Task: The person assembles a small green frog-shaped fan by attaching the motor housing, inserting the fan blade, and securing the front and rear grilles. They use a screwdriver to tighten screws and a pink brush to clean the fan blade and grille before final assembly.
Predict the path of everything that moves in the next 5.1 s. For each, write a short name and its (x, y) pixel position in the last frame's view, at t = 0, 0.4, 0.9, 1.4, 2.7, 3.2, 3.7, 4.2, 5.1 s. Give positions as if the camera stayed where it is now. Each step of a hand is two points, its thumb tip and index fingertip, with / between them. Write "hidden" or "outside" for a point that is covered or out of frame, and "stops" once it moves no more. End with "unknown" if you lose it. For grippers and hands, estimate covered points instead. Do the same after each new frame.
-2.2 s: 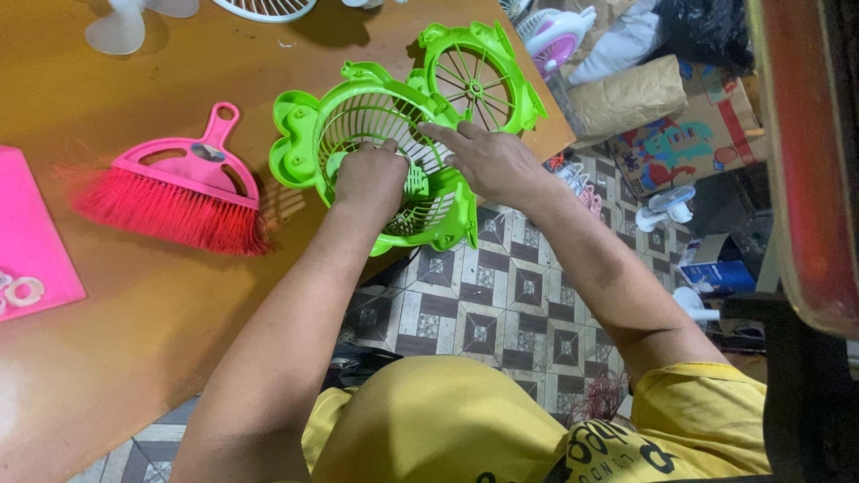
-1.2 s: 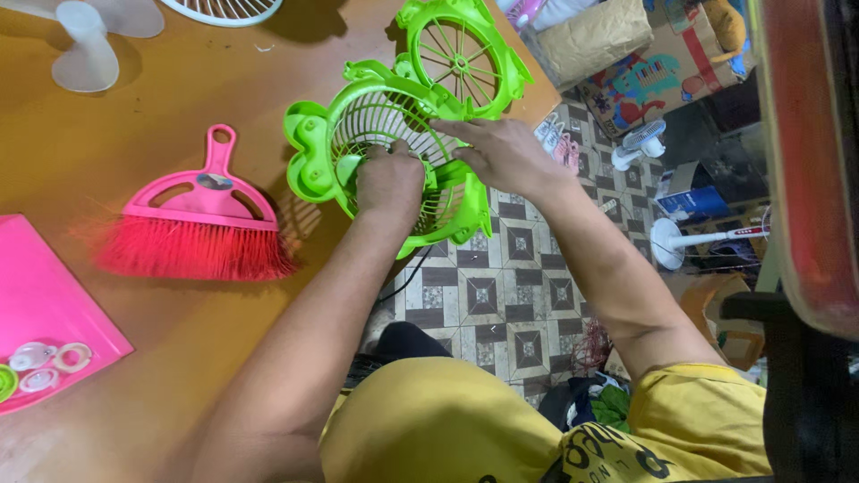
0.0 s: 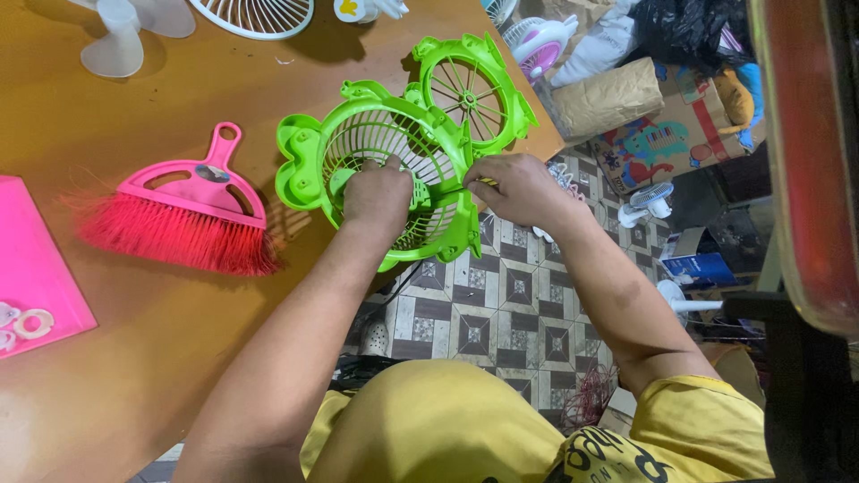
green frog-shaped fan body: (387, 177) (386, 176) (385, 179) (383, 175) (380, 174) (381, 174) (389, 176) (383, 191) (352, 203)
small yellow and black screwdriver: (483, 181) (473, 182) (452, 178) hidden hidden hidden hidden hidden hidden
left hand: (387, 203)/(394, 189) (388, 205)/(395, 188) (388, 211)/(391, 193) (391, 202)/(391, 189) (390, 198)/(391, 186) (388, 202)/(389, 188) (400, 202)/(397, 187) (305, 216)/(294, 186) (96, 91)/(81, 61)
right hand: (473, 187)/(470, 181) (473, 184)/(470, 177) (453, 188)/(445, 170) (452, 193)/(436, 147) (452, 184)/(428, 151) (453, 183)/(421, 145) (446, 187)/(432, 136) (360, 155)/(334, 136) (186, 171)/(144, 166)

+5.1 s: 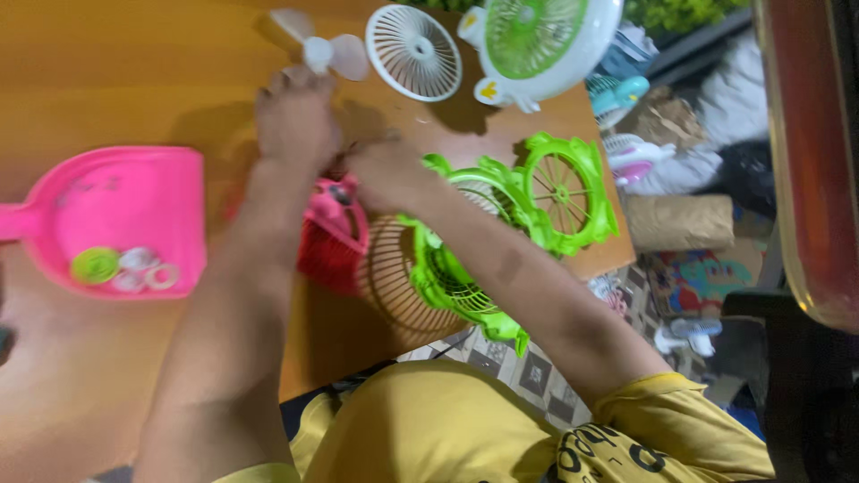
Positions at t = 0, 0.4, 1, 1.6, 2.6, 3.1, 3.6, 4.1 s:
translucent three-blade fan propeller: (318, 52) (303, 55) (319, 102) (250, 264) (239, 334) (203, 326) (174, 307) (173, 292)
pink hand brush with red bristles: (333, 231) (333, 231) (333, 231) (333, 231) (333, 267) (291, 310) (268, 264) (232, 282)
left hand: (323, 108)/(323, 85) (313, 110)/(310, 69) (276, 181)/(279, 168) (201, 271)/(182, 226) (191, 356)/(208, 303) (163, 318)/(179, 282) (88, 299)/(140, 282) (127, 323)/(133, 280)
right hand: (362, 184)/(333, 171) (355, 197)/(342, 172) (383, 114)/(339, 112) (287, 361)/(275, 288) (354, 289)/(370, 253) (314, 339)/(359, 286) (257, 311)/(322, 259) (237, 321)/(277, 271)

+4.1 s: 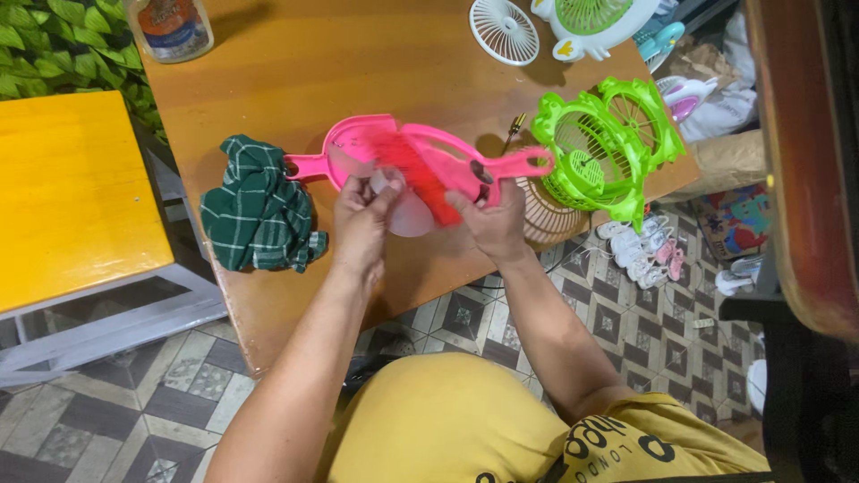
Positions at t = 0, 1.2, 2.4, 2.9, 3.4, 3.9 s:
translucent three-blade fan propeller: (388, 185) (343, 142) (348, 172) (350, 170) (358, 175) (364, 170)
pink hand brush with red bristles: (440, 168) (446, 135) (475, 127) (482, 121) (473, 115) (467, 114)
left hand: (398, 182)/(387, 162) (338, 133)/(342, 116) (347, 165)/(344, 134) (350, 161)/(365, 169) (359, 169)/(364, 146) (368, 178)/(365, 148)
right hand: (451, 190)/(480, 151) (461, 160)/(506, 117) (467, 157)/(512, 110) (472, 151)/(519, 112) (470, 147)/(519, 105) (469, 136)/(505, 95)

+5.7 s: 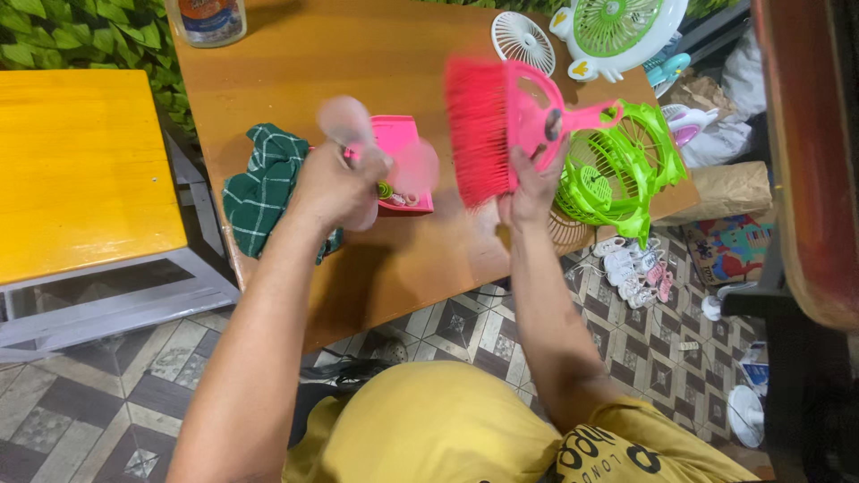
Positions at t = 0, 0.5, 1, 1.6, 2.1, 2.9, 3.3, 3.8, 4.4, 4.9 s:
translucent three-blade fan propeller: (376, 158) (395, 204) (404, 187) (409, 203) (380, 150) (389, 152) (382, 171) (359, 155) (368, 152) (366, 148)
pink hand brush with red bristles: (513, 127) (469, 101) (482, 110) (476, 117) (470, 148) (475, 145) (465, 154) (454, 148) (507, 138) (493, 148)
left hand: (384, 164)/(370, 161) (402, 218)/(402, 207) (411, 191)/(415, 188) (419, 213)/(422, 206) (390, 153)/(380, 132) (408, 173)/(397, 129) (358, 139)/(387, 143) (377, 152)/(368, 127) (365, 157)/(369, 137) (367, 152)/(360, 127)
right hand: (513, 155)/(540, 113) (473, 134)/(505, 86) (485, 139)/(532, 86) (486, 147)/(524, 95) (496, 170)/(546, 122) (495, 172)/(541, 125) (476, 181)/(522, 130) (460, 184)/(504, 142) (462, 173)/(507, 138) (469, 188)/(522, 146)

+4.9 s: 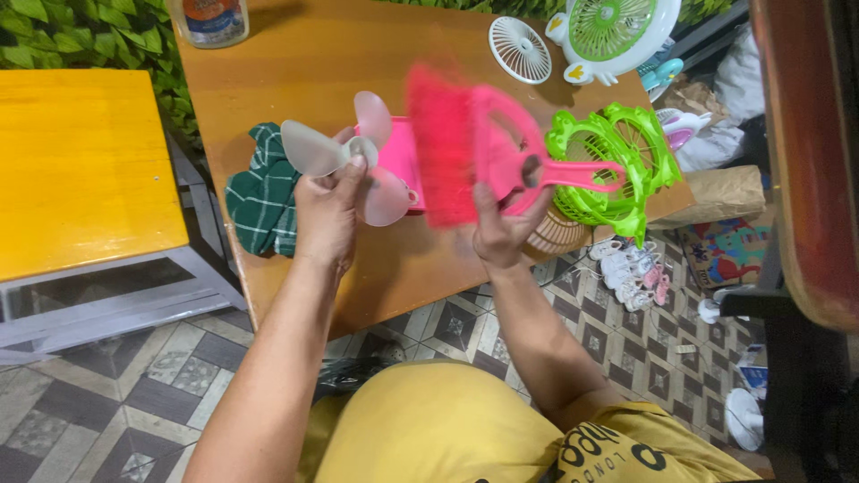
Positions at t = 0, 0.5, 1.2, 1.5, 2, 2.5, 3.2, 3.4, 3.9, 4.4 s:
translucent three-blade fan propeller: (358, 153) (355, 151) (350, 165) (364, 175) (328, 160) (323, 182) (321, 185) (323, 193) (370, 182) (394, 185)
pink hand brush with red bristles: (483, 150) (451, 162) (482, 123) (513, 90) (416, 150) (433, 141) (398, 181) (406, 175) (474, 187) (509, 118)
left hand: (360, 157)/(352, 133) (355, 156)/(348, 130) (343, 160)/(363, 160) (361, 171)/(375, 166) (316, 157)/(334, 148) (308, 178)/(331, 166) (351, 228)/(354, 185) (354, 187)/(361, 183) (369, 176)/(367, 160) (400, 182)/(388, 167)
right hand: (461, 190)/(511, 148) (461, 190)/(508, 150) (472, 150)/(513, 110) (488, 126)/(553, 106) (427, 171)/(471, 123) (433, 164)/(478, 123) (404, 204)/(441, 163) (418, 197)/(464, 149) (489, 206)/(510, 154) (509, 141)/(569, 123)

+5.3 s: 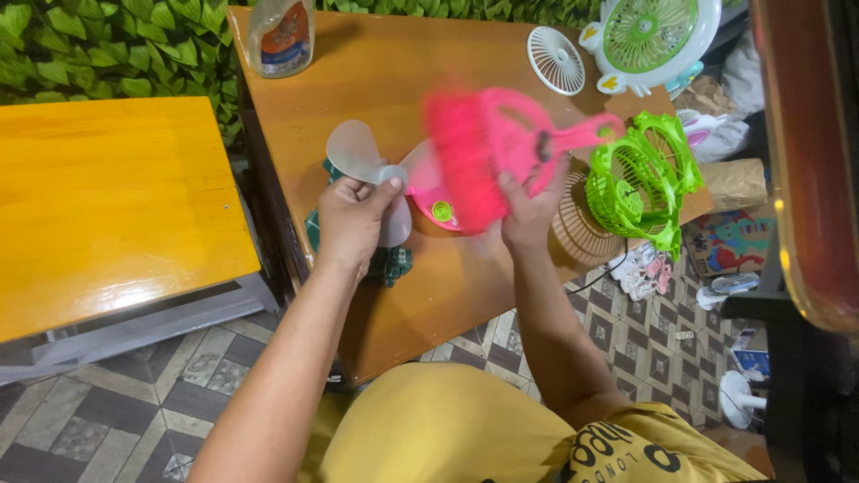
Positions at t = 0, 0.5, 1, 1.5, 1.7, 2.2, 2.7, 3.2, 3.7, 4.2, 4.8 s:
translucent three-blade fan propeller: (389, 180) (405, 208) (413, 222) (413, 224) (415, 229) (399, 203) (397, 167) (404, 160) (386, 150) (367, 152) (394, 161)
pink hand brush with red bristles: (494, 150) (476, 154) (482, 135) (484, 138) (501, 111) (483, 160) (520, 137) (479, 152) (458, 168) (485, 164) (520, 120)
left hand: (393, 179)/(391, 171) (417, 208)/(417, 184) (417, 222)/(419, 196) (414, 224)/(418, 194) (418, 231)/(423, 199) (408, 206)/(405, 183) (404, 183)/(396, 147) (408, 163)/(402, 149) (388, 147)/(387, 133) (348, 128)/(372, 139) (374, 147)/(386, 141)
right hand: (501, 181)/(543, 141) (500, 173)/(524, 123) (503, 158)/(531, 98) (502, 163)/(521, 108) (511, 140)/(551, 98) (512, 171)/(531, 115) (528, 158)/(569, 119) (481, 189)/(518, 154) (456, 194)/(496, 165) (492, 193)/(494, 179) (507, 156)/(544, 115)

